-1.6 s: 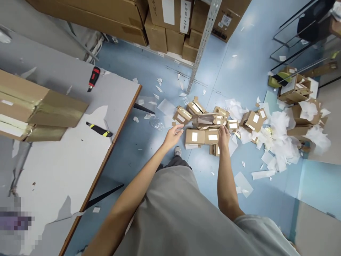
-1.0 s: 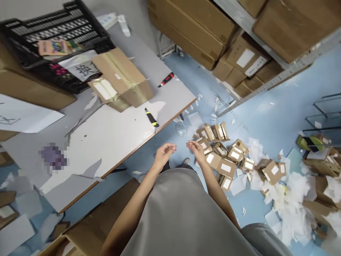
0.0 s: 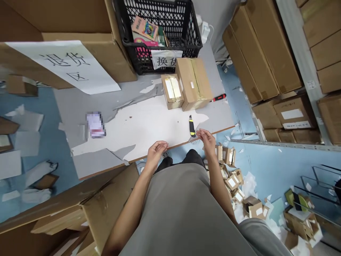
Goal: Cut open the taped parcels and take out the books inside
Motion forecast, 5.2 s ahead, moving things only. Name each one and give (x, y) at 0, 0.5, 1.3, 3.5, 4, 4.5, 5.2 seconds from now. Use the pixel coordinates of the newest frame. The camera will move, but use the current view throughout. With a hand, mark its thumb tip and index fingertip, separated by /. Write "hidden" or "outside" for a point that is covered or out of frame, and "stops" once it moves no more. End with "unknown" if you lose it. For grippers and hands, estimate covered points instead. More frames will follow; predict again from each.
large taped cardboard parcel: (193, 83) (193, 83) (204, 87) (157, 133) stops
left hand: (168, 144)/(166, 144) (191, 115)/(186, 116) (200, 86)/(193, 78) (137, 153)/(139, 150) (131, 145)/(131, 145) (141, 153)/(139, 149) (136, 145)/(136, 143)
right hand: (201, 131)/(199, 130) (206, 112)/(202, 113) (230, 92)/(229, 82) (181, 139)/(179, 136) (181, 128)/(182, 126) (184, 138)/(183, 134) (179, 130)/(178, 128)

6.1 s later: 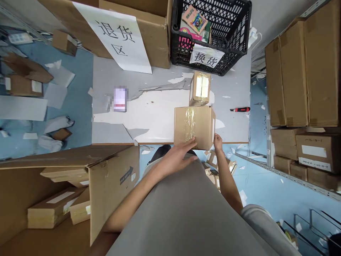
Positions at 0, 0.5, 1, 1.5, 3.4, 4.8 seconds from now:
large taped cardboard parcel: (194, 128) (183, 126) (160, 127) (154, 127) (193, 129) (173, 125)
left hand: (197, 158)/(201, 144) (162, 133)/(160, 130) (135, 133)/(136, 138) (131, 133)/(134, 138) (194, 147)/(196, 133) (149, 123)/(145, 125)
right hand: (216, 132)/(213, 136) (208, 132)/(206, 132) (173, 143)/(173, 134) (154, 155)/(147, 139) (221, 124)/(216, 129) (198, 130)/(196, 124)

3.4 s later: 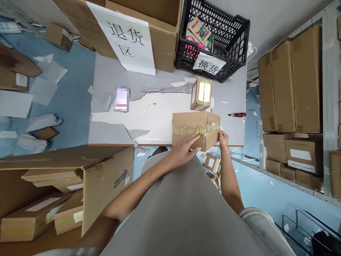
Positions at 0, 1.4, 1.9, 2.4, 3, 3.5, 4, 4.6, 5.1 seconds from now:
large taped cardboard parcel: (196, 131) (176, 126) (178, 128) (178, 128) (179, 129) (179, 130) (183, 125) stops
small taped cardboard parcel: (202, 94) (202, 94) (202, 94) (206, 88) (211, 83) stops
yellow and black utility knife: (206, 131) (206, 131) (206, 131) (206, 131) (207, 130) (208, 129) (193, 126) (166, 122) (165, 121)
left hand: (200, 148)/(201, 135) (153, 124)/(148, 126) (192, 103)/(185, 94) unknown
right hand: (221, 127)/(216, 132) (200, 132)/(197, 126) (206, 106)/(206, 105) unknown

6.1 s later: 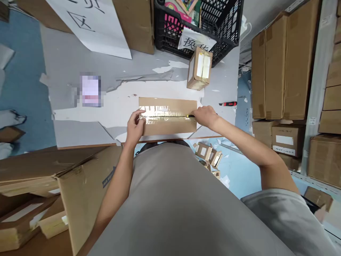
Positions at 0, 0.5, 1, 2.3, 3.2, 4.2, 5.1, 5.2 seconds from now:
large taped cardboard parcel: (167, 117) (165, 117) (165, 118) (189, 113) (197, 112) stops
yellow and black utility knife: (192, 116) (211, 114) (215, 115) (231, 108) (197, 128) (200, 133) (200, 132) (203, 135)
left hand: (145, 118)/(145, 112) (155, 113)/(145, 113) (156, 113)/(146, 113) (182, 119)/(177, 118) (186, 107)/(177, 104) stops
right hand: (197, 116)/(194, 117) (210, 117)/(203, 119) (212, 117)/(205, 118) (219, 109)/(218, 109) (194, 131)/(190, 120) (201, 138)/(193, 130) (200, 139)/(192, 129) (203, 142)/(195, 130)

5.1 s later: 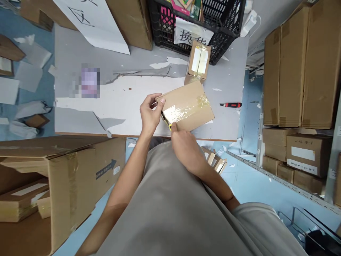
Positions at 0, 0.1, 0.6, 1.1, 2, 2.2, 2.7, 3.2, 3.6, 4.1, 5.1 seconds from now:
large taped cardboard parcel: (185, 107) (187, 110) (186, 109) (181, 110) (175, 117) (174, 117) (173, 116) (173, 116) (173, 115) (175, 115) (160, 117)
yellow and black utility knife: (169, 124) (173, 128) (169, 129) (214, 112) (202, 123) (203, 123) (202, 123) (202, 123) (202, 121) (202, 125) (214, 125)
left hand: (166, 98)/(162, 96) (167, 99)/(163, 97) (165, 96)/(162, 94) (161, 94)/(159, 92) (169, 105)/(158, 93) (168, 105)/(157, 93) (167, 105)/(156, 93) (168, 106)/(157, 93) (170, 106)/(157, 93) (169, 105)/(159, 94) (149, 104)/(135, 90)
right hand: (180, 137)/(175, 126) (183, 140)/(178, 126) (174, 144)/(169, 128) (213, 117)/(214, 111) (204, 132)/(206, 116) (205, 133)/(207, 117) (203, 133)/(205, 116) (203, 133)/(205, 116) (205, 131)/(203, 115) (205, 140)/(204, 124) (211, 129)/(208, 130)

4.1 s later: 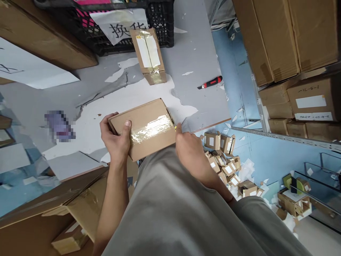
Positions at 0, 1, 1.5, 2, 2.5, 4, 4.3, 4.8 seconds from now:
large taped cardboard parcel: (144, 129) (130, 136) (132, 136) (134, 132) (131, 132) (137, 129) (138, 129) (130, 132)
yellow and black utility knife: (175, 127) (188, 121) (172, 129) (147, 135) (118, 142) (172, 116) (176, 118) (171, 121)
left hand: (130, 123)/(114, 116) (106, 133)/(91, 121) (91, 136)/(99, 138) (101, 138)/(103, 130) (113, 144)/(113, 134) (110, 141)/(109, 133) (111, 140)/(108, 134) (102, 142)/(101, 136)
right hand: (183, 142)/(179, 124) (185, 128)/(185, 128) (166, 123)/(167, 126) unknown

